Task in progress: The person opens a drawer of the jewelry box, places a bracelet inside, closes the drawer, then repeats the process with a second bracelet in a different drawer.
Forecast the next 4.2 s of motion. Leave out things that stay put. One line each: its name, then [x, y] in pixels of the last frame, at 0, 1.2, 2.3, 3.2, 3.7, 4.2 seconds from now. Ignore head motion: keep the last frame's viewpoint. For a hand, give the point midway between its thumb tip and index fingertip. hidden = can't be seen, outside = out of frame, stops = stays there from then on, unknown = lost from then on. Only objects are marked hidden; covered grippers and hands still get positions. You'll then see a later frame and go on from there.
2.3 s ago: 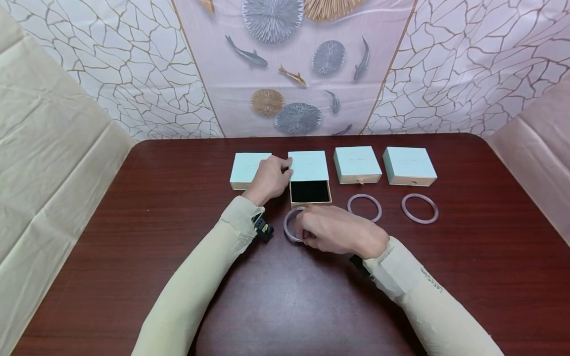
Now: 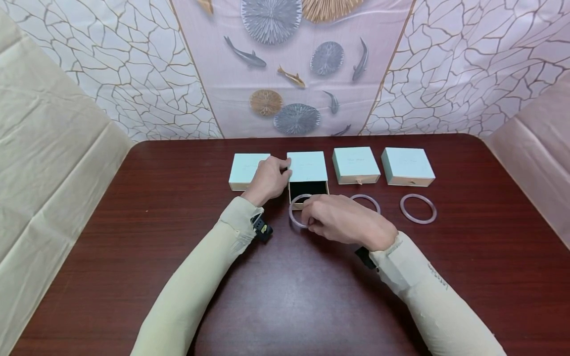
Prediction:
pale purple bangle bracelet: [304, 211] [305, 207] [305, 203] [306, 198] stops
right hand: [317, 228] [314, 222] [314, 218] [314, 214] stops

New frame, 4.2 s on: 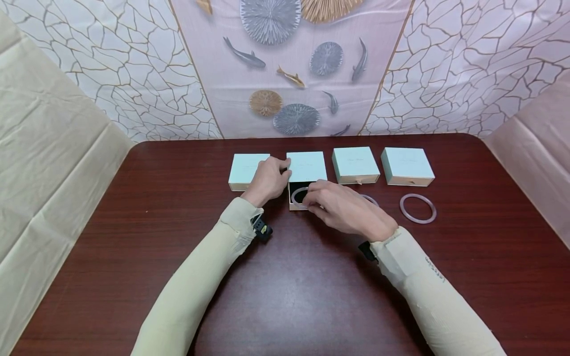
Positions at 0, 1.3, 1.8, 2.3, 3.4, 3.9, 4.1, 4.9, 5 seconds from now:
right hand: [313, 210] [313, 205] [313, 202] stops

